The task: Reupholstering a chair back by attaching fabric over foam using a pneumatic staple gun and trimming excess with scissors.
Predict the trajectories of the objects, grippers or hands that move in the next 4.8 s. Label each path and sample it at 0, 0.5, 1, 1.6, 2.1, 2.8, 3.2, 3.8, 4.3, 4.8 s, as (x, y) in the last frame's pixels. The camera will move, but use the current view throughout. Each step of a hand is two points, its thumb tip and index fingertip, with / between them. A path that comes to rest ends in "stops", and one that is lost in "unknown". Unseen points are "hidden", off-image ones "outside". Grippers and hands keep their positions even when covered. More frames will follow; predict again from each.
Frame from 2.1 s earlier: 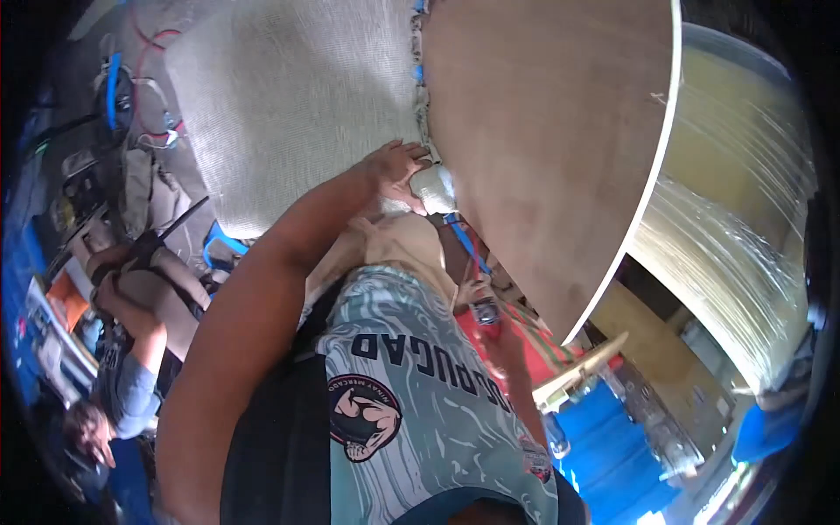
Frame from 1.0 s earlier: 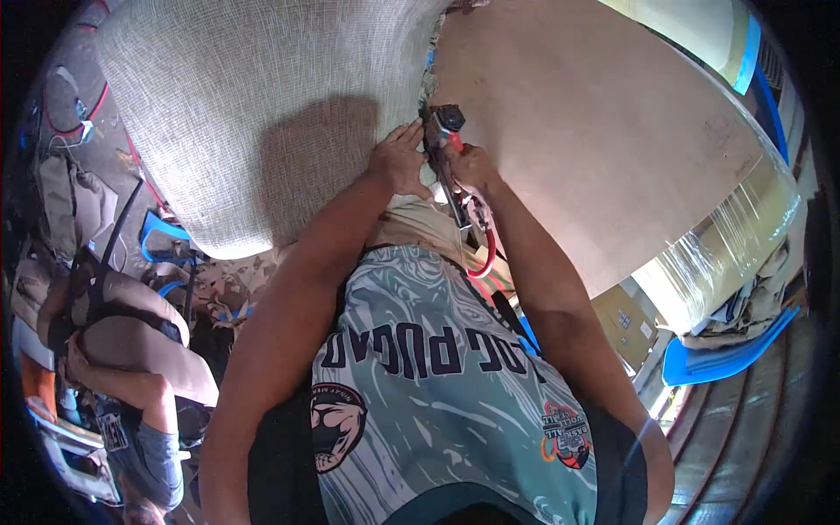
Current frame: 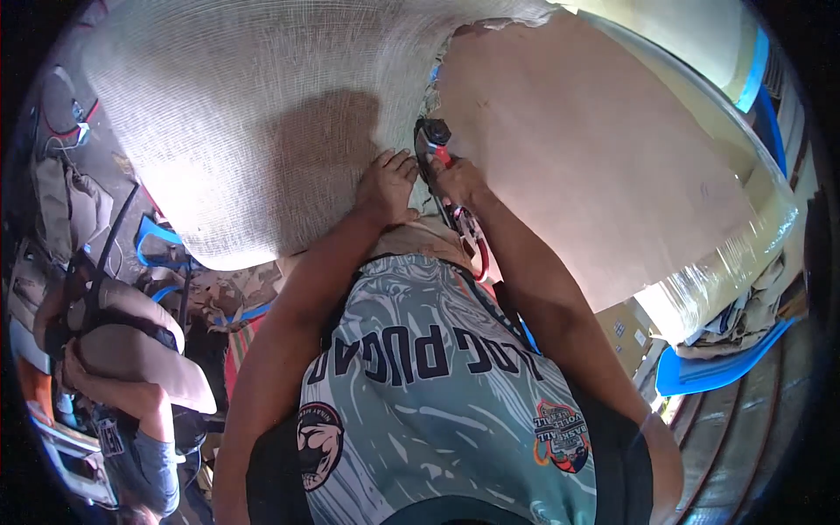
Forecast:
red and grey pneumatic staple gun: (437, 155) (472, 154) (432, 147) (491, 169) (504, 212) (459, 168) (458, 155) (446, 150) (476, 193) (444, 270)
left hand: (413, 214)/(412, 165) (417, 210)/(418, 164) (420, 211)/(414, 166) (420, 206)/(422, 167) (439, 231)/(461, 214) (393, 221)/(413, 174) (394, 218)/(414, 173) (396, 212)/(416, 178) (401, 211)/(404, 158) (348, 222)/(325, 176)
right hand: (430, 161)/(440, 171) (471, 156)/(469, 173) (427, 155)/(435, 170) (491, 173)/(485, 189) (502, 222)/(494, 224) (452, 182)/(458, 197) (456, 163)/(462, 187) (447, 172)/(449, 175) (465, 215)/(473, 201) (440, 294)/(444, 273)

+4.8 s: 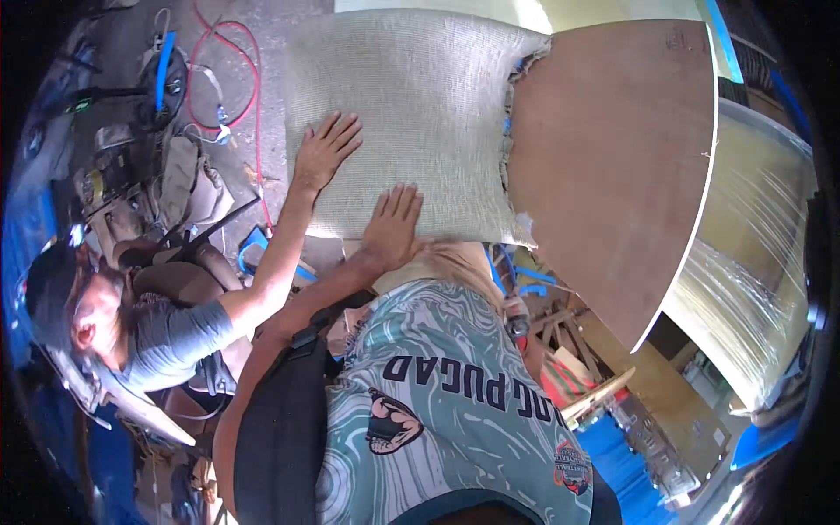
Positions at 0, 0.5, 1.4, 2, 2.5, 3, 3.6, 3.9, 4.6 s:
red and grey pneumatic staple gun: (517, 319) (526, 276) (563, 155) hidden hidden hidden (564, 161) stops
plywood chair with beige fabric-covered back: (492, 144) (492, 144) (492, 144) (492, 144) (498, 127) (489, 135) (379, 136) (377, 135) (401, 91)
left hand: (431, 236)/(418, 195) (459, 250)/(449, 213) (390, 356)/(379, 354) (314, 246)/(310, 253) (301, 172)/(311, 181) (292, 185)/(284, 177) (217, 308)/(183, 302) (266, 316)/(190, 313) (297, 201)/(325, 184)
right hand: (508, 338)/(516, 322) (542, 269)/(545, 255) (541, 163)/(543, 143) (595, 231)/(591, 218) (650, 284)/(652, 263) (660, 272)/(658, 256) (538, 144)/(543, 132) (521, 158)/(527, 144) (493, 177)/(481, 177)

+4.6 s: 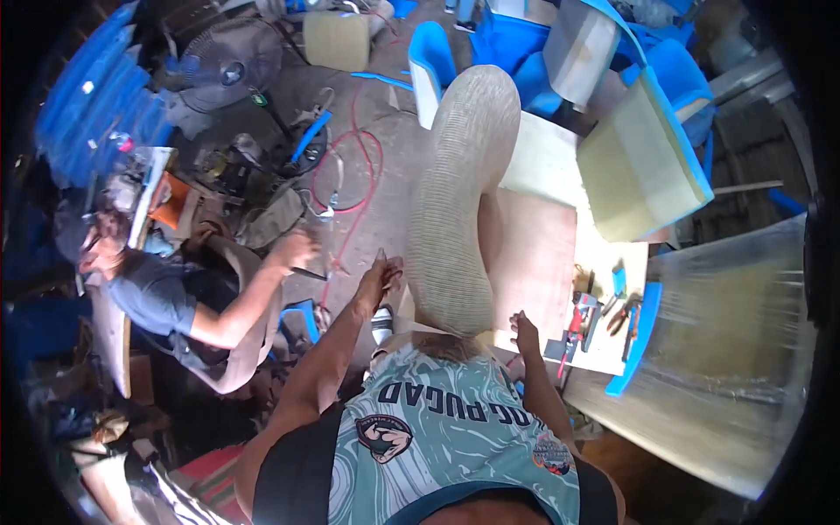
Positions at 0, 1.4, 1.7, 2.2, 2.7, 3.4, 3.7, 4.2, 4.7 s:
plywood chair with beige fabric-covered back: (472, 223) (452, 213) (460, 216) (475, 227) (499, 259) (494, 241) (445, 236) (394, 265) (519, 205)
left hand: (378, 252)/(398, 259) (425, 152)/(428, 136) (420, 156)/(433, 135) (410, 157)/(426, 145) (408, 219)/(413, 232) (450, 101)/(473, 105) (417, 154)/(430, 169) (326, 202)/(335, 214) (400, 83)/(433, 95)
right hand: (521, 312)/(511, 317) (464, 170)/(443, 168) (477, 147)/(490, 137) (425, 142)/(457, 88) (430, 145)/(458, 85) (521, 270)/(511, 276) (492, 400)/(485, 399) (495, 395)/(484, 391) (643, 283)/(624, 266)

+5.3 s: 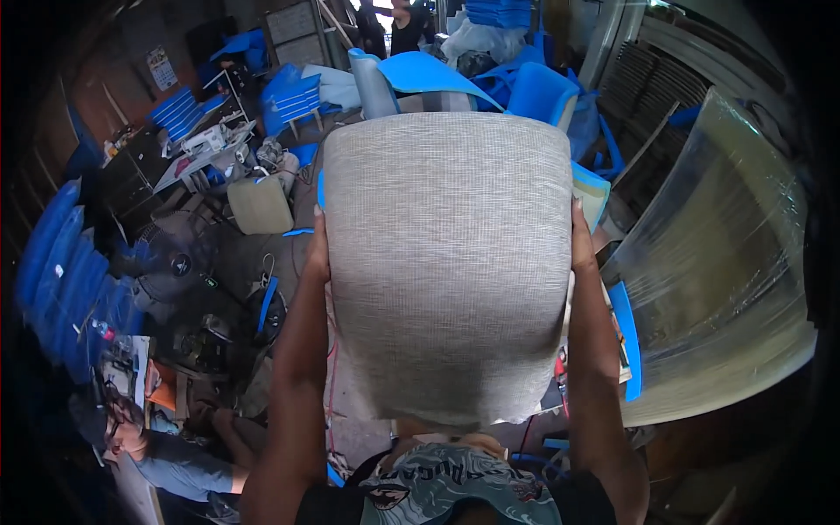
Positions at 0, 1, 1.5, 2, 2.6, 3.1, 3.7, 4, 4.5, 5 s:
plywood chair with beige fabric-covered back: (446, 269) (476, 426) (498, 416) (511, 411) (516, 433) (479, 417) (485, 390) (490, 387) (497, 388) (509, 374)
left hand: (316, 212)/(341, 219) (358, 386)/(375, 393) (409, 419)/(412, 430) (467, 410)/(471, 421) (524, 424)/(549, 398) (521, 452)/(572, 439) (526, 455)/(563, 409) (537, 444)/(580, 421) (549, 447)/(579, 411) (574, 428)/(601, 387)
right hand: (582, 202)/(559, 193) (598, 390)/(587, 380) (593, 430)/(602, 405) (584, 425)/(594, 401) (585, 429)/(599, 408) (478, 440)/(477, 436) (479, 421)/(470, 420) (499, 427)/(488, 421) (509, 427)/(495, 425) (507, 420)/(494, 423)

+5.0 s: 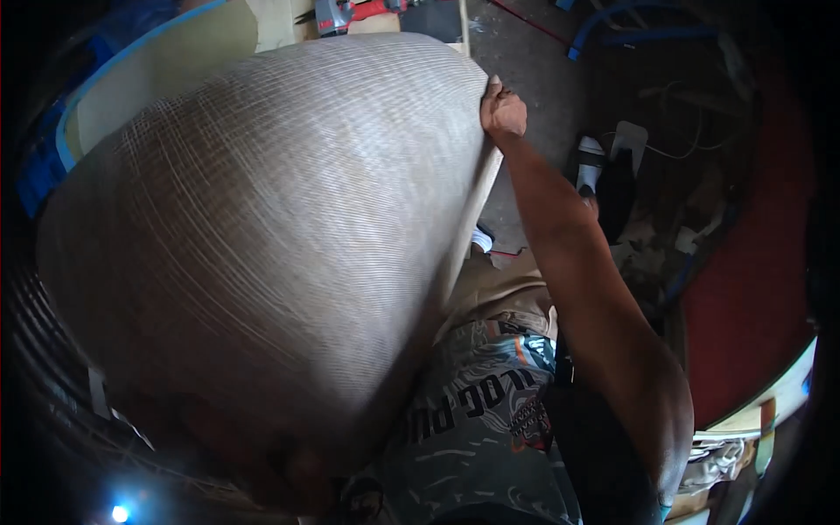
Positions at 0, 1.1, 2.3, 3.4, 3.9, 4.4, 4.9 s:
plywood chair with beige fabric-covered back: (282, 243) (341, 195) (400, 186) (328, 184) (293, 273) (322, 329) (355, 342)
left hand: (223, 437)/(123, 359) (290, 261)/(273, 174) (375, 413)/(372, 332) (409, 374)/(391, 349) (417, 329)/(376, 296) (390, 366)/(349, 344) (370, 351)/(362, 331)
right hand: (482, 84)/(489, 98) (496, 122)/(492, 130) (508, 117)/(507, 125) (489, 114)/(487, 126) (510, 58)/(509, 47) (246, 328)/(233, 277) (293, 391)/(270, 341)

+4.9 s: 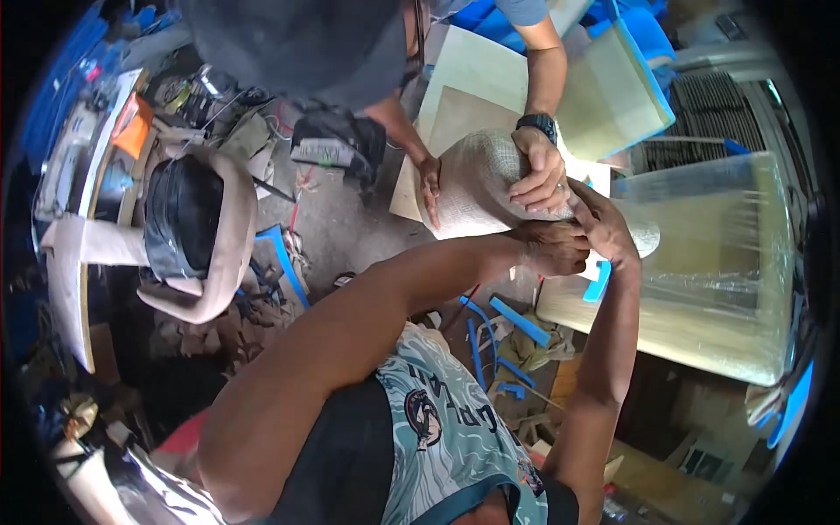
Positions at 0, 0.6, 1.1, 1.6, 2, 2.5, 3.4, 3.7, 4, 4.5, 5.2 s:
plywood chair with beige fabric-covered back: (499, 184) (545, 197) (498, 198) (544, 194) (558, 210) (560, 231) (644, 243) (613, 230) (563, 224) (596, 222) (586, 223)
left hand: (576, 264)/(573, 258) (564, 236)/(565, 201) (557, 219)/(561, 197) (531, 235)/(526, 209) (519, 233)/(502, 203) (541, 203)/(525, 163) (666, 256)/(623, 210) (647, 214)/(615, 219) (613, 204)/(590, 228) (626, 205)/(604, 202) (625, 211)/(601, 229)
right hand: (575, 201)/(571, 182) (567, 225)/(561, 182) (576, 209)/(542, 157) (602, 135)/(541, 133) (629, 123)/(595, 122) (724, 297)/(711, 248) (656, 282)/(649, 245) (600, 249)/(592, 229) (553, 237)/(544, 227) (594, 248)/(585, 240) (577, 226)/(569, 210)

